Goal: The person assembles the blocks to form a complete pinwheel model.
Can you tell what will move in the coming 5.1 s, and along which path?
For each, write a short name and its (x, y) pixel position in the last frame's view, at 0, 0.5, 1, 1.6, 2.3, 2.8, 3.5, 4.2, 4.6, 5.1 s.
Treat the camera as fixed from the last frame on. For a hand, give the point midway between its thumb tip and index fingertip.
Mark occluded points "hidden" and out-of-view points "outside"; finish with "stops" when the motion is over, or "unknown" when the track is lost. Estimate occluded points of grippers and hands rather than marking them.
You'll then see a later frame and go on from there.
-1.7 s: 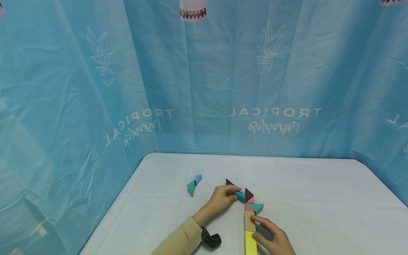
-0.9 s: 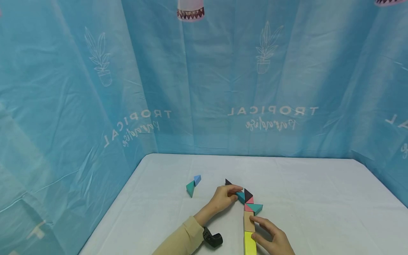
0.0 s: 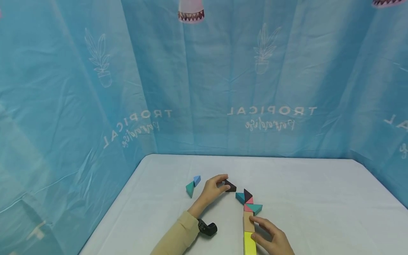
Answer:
large dark brown triangular block: (230, 187) (224, 185) (222, 185) (221, 184) (223, 190) (224, 196) (231, 198) (235, 199) stops
left hand: (224, 180) (221, 179) (221, 180) (218, 182) (221, 186) (223, 192) (229, 195) (232, 195) (210, 171) (179, 165)

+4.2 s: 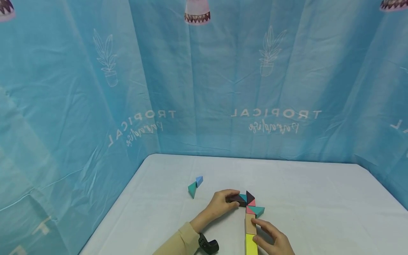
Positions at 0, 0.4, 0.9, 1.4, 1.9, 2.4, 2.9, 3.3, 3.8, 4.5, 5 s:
small light blue triangular block: (200, 181) (200, 181) (200, 181) (200, 181) (199, 180) (198, 175) (218, 176) (233, 185) (240, 197) (238, 209) (238, 209)
left hand: (234, 196) (213, 172) (182, 165) (195, 176) (195, 177) (194, 172) (212, 174) (227, 183) (234, 194) (233, 207) (233, 207)

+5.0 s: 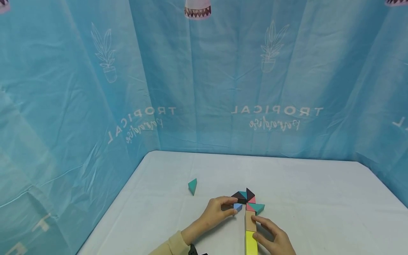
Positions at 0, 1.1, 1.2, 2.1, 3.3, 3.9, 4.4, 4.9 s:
large teal-green triangular block: (193, 186) (193, 186) (193, 186) (193, 186) (193, 185) (216, 188) (231, 193) (240, 203)
left hand: (233, 204) (235, 201) (235, 201) (191, 178) (189, 185) (210, 188) (225, 193) (235, 203)

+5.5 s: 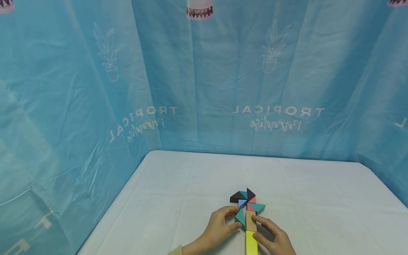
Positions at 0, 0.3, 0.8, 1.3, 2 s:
large teal-green triangular block: (240, 217) (240, 217) (242, 214) (242, 211) (243, 210)
left hand: (236, 214) (235, 213) (234, 208) (235, 204) (236, 204)

